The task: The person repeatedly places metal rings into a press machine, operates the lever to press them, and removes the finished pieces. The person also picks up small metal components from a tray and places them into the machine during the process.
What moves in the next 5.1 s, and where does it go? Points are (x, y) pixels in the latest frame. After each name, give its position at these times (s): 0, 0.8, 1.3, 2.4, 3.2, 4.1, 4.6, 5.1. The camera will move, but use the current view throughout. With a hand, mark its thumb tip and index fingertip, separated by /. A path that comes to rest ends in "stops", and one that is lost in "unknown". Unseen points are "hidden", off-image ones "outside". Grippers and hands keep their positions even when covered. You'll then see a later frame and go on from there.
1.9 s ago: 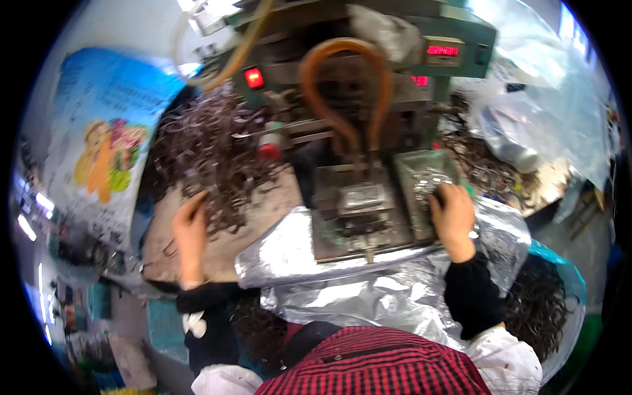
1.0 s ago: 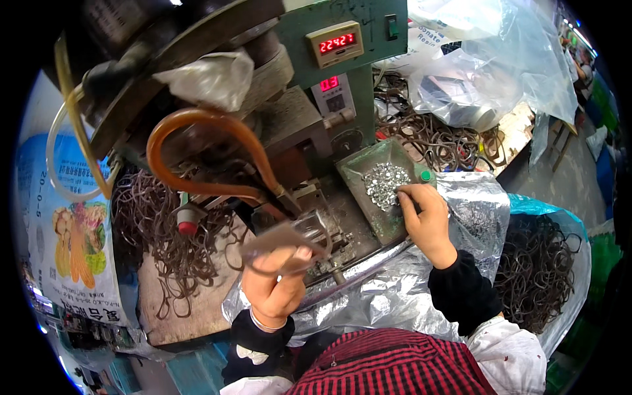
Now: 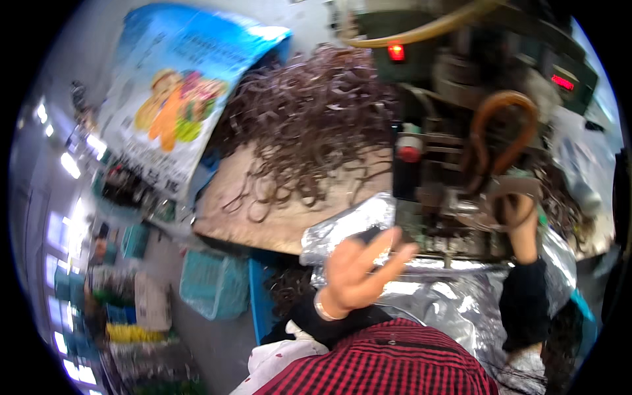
brown plastic eyeglass frame: hidden hidden (327, 201) (401, 201) (496, 216) (496, 216) (496, 216) hidden
brown plastic eyeglass frame: hidden hidden hidden hidden hidden (333, 171) (372, 139) (464, 209)
left hand: (384, 256)/(393, 243) (208, 200)/(205, 197) (324, 205)/(331, 199) (431, 221)/(458, 219) (240, 204)/(238, 195) (318, 192)/(314, 175) (361, 170)/(360, 140) (434, 224)/(457, 223)
right hand: (510, 201)/(511, 188) (546, 268)/(547, 262) (476, 199)/(484, 179) (514, 209)/(519, 208) (523, 209)/(526, 203) (482, 200)/(488, 181) (467, 208)/(477, 173) (510, 210)/(517, 206)

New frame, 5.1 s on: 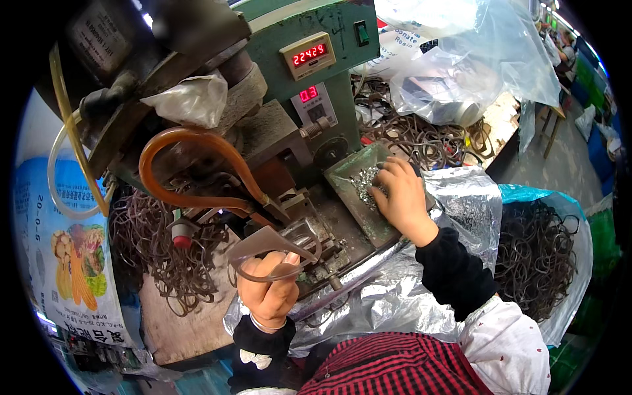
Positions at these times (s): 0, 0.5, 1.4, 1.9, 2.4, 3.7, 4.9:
brown plastic eyeglass frame: (271, 254) (283, 250) (283, 250) (283, 250) hidden hidden hidden
brown plastic eyeglass frame: hidden hidden (218, 296) (194, 265) (233, 249) (325, 227) (325, 227)
left hand: (288, 262)/(296, 255) (256, 284)/(253, 274) (215, 300)/(208, 291) (209, 279)/(198, 269) (251, 274)/(249, 259) (191, 267)/(188, 264) (196, 270)/(203, 281)
right hand: (376, 187)/(380, 179) (389, 179)/(389, 172) (409, 222)/(403, 214) (308, 219)/(310, 188) (338, 221)/(328, 196) (368, 180)/(369, 174) (302, 238)/(298, 198)

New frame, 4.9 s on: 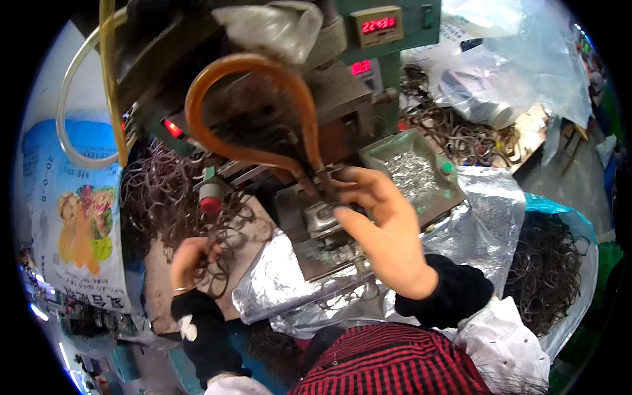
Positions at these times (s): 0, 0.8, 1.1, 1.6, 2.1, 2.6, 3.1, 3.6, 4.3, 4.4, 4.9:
brown plastic eyeglass frame: (215, 242) (179, 188) (288, 219) (318, 227) (318, 222) (342, 224) (342, 224) (342, 224) hidden hidden hidden
brown plastic eyeglass frame: hidden hidden hidden hidden hidden hidden (239, 246) (242, 230) (327, 216) (327, 221) (330, 223)
left hand: (213, 235)/(219, 247) (215, 221)/(201, 196) (299, 240)/(310, 231) (319, 239)/(332, 232) (316, 234)/(337, 226) (174, 286)/(169, 275) (240, 247)/(238, 239) (241, 244)/(233, 232) (324, 239)/(340, 231) (326, 237)/(342, 231) (330, 239)/(343, 230)
right hand: (346, 214)/(347, 171) (360, 218)/(340, 195) (396, 205)/(388, 181) (418, 183)/(425, 180) (399, 161)/(406, 157) (435, 161)/(429, 158) (454, 200)/(454, 191) (352, 196)/(353, 168) (408, 184)/(412, 169) (414, 183)/(419, 172) (423, 192)/(425, 186)

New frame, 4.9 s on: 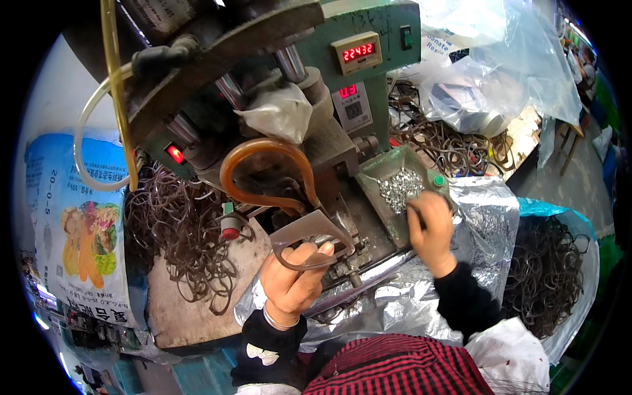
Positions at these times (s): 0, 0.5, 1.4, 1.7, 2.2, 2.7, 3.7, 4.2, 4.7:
brown plastic eyeglass frame: hidden hidden hidden (214, 290) (260, 282) (229, 280) (309, 242) (329, 233) (329, 233)
left hand: (319, 257)/(328, 247) (315, 256)/(327, 248) (232, 287)/(215, 286) (223, 301)/(223, 301) (270, 291)/(262, 285) (232, 287)/(222, 274) (316, 257)/(323, 250) (212, 297)/(206, 288) (205, 261)/(203, 260)
right hand: (409, 205)/(411, 199) (412, 177)/(414, 174) (388, 188)/(387, 179) (455, 207)/(454, 201) (340, 215)/(338, 194) (337, 237)/(332, 194) (416, 166)/(417, 162) (420, 190)/(418, 182) (436, 201)/(434, 193)

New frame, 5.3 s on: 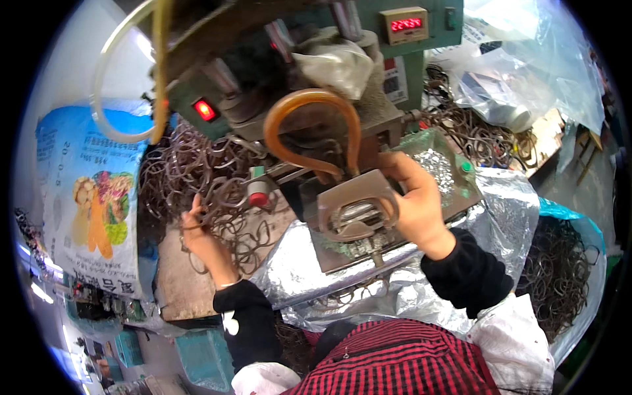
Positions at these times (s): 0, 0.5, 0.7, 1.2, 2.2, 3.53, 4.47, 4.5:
brown plastic eyeglass frame: (215, 205) (179, 179) (160, 175) (161, 171) (228, 258) (361, 208) stops
left hand: (181, 217)/(198, 211) (147, 185)/(158, 176) (145, 183)/(160, 171) (141, 176)/(155, 171) (243, 275)/(237, 261) (338, 257)/(349, 249) (232, 230)/(229, 227) (232, 231)/(228, 230)
right hand: (373, 187)/(372, 165) (367, 212)/(367, 168) (381, 195)/(376, 153) (409, 183)/(406, 159) (450, 194)/(455, 185) (425, 162)/(418, 153) (462, 199)/(460, 190) (450, 199)/(447, 190)

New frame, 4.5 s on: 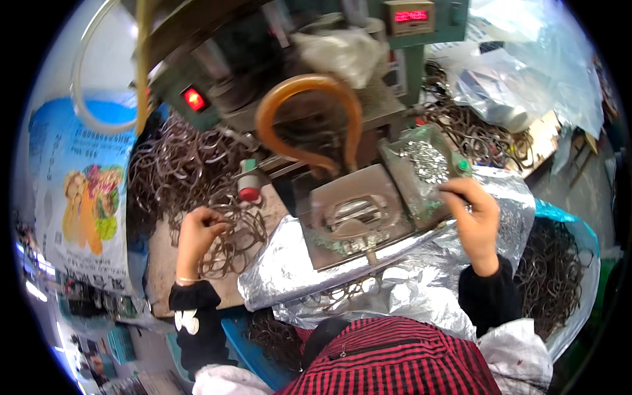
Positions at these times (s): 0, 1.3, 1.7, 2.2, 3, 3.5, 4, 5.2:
brown plastic eyeglass frame: (230, 225) (187, 169) (333, 203) (335, 205) (343, 207) (343, 207) (358, 226) hidden
brown plastic eyeglass frame: hidden hidden hidden hidden hidden (238, 211) (175, 235) (318, 214)
left hand: (223, 223)/(219, 222) (210, 201)/(191, 178) (330, 227)/(346, 219) (328, 228)/(350, 221) (233, 225)/(236, 217) (241, 212)/(247, 213) (206, 233)/(187, 209) (331, 226)/(341, 226)
right hand: (448, 196)/(445, 186) (350, 191)/(355, 155) (426, 170)/(429, 158) (429, 153)/(432, 148) (428, 160)/(432, 155) (397, 184)/(395, 169) (359, 186)/(362, 151) (430, 168)/(436, 163)

